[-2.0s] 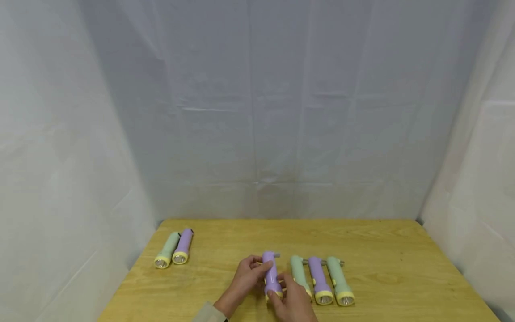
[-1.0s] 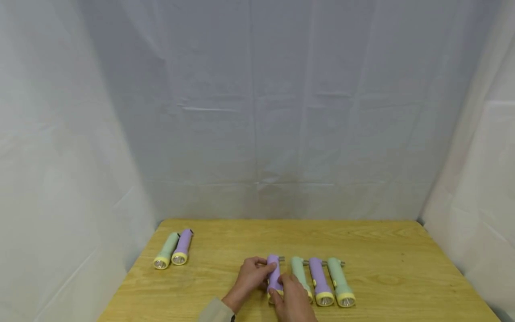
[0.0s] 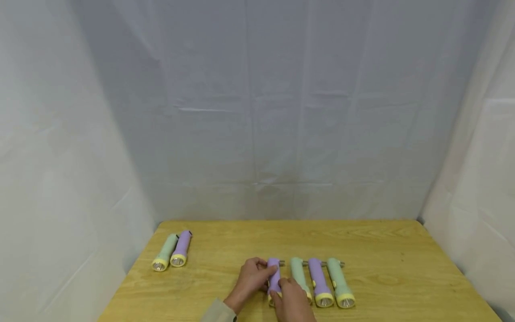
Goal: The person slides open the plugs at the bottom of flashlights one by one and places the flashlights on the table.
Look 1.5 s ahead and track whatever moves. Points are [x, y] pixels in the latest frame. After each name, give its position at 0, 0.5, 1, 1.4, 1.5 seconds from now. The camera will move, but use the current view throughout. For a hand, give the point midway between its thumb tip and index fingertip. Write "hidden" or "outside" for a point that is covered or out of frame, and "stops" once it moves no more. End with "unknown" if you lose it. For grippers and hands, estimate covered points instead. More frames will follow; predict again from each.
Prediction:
left hand: [267, 263] [268, 263] [268, 262] [261, 254] [260, 252]
right hand: [267, 286] [268, 285] [269, 284] [276, 264] [277, 261]

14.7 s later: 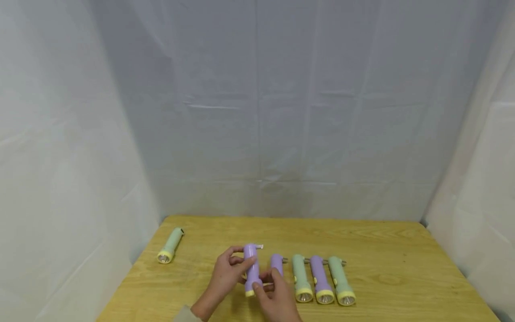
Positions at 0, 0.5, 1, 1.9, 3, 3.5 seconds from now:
right hand: [249, 278] [246, 277] [247, 277] [247, 279] [246, 280] [253, 265]

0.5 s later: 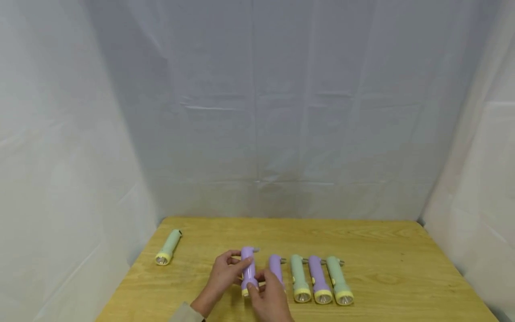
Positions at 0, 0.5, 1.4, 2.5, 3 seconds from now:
right hand: [244, 278] [245, 277] [245, 280] [245, 281] [251, 265]

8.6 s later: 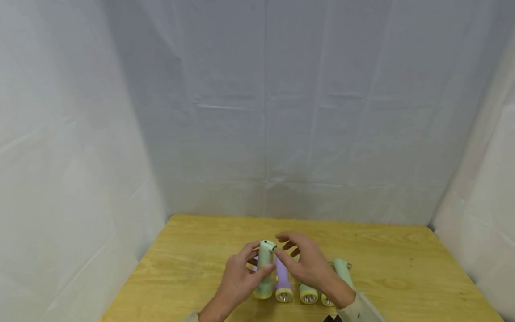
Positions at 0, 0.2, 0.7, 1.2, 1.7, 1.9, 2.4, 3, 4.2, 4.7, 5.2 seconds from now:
green flashlight with yellow rim: [265, 268] [267, 270] [269, 272] [273, 274] [275, 274] [276, 273] [276, 273] [276, 273] [276, 276] [273, 275] [259, 269]
left hand: [263, 251] [266, 253] [269, 253] [272, 253] [270, 254] [271, 255] [270, 258] [270, 258] [269, 256] [266, 253] [251, 247]
right hand: [267, 242] [263, 244] [260, 246] [264, 247] [267, 247] [268, 247] [269, 249] [269, 250] [268, 251] [271, 241] [268, 255]

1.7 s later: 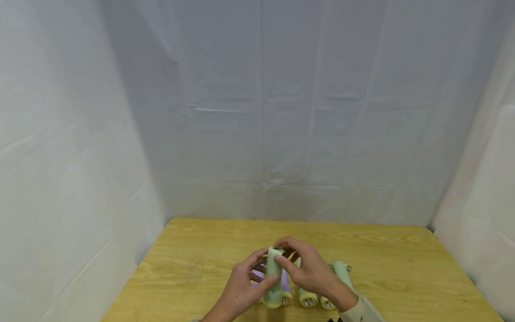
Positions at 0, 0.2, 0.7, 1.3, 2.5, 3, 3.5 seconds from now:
green flashlight with yellow rim: [274, 276] [275, 276] [275, 276] [274, 276] [275, 279] [272, 277] [258, 272]
left hand: [269, 257] [270, 257] [269, 261] [269, 261] [268, 258] [265, 256] [250, 250]

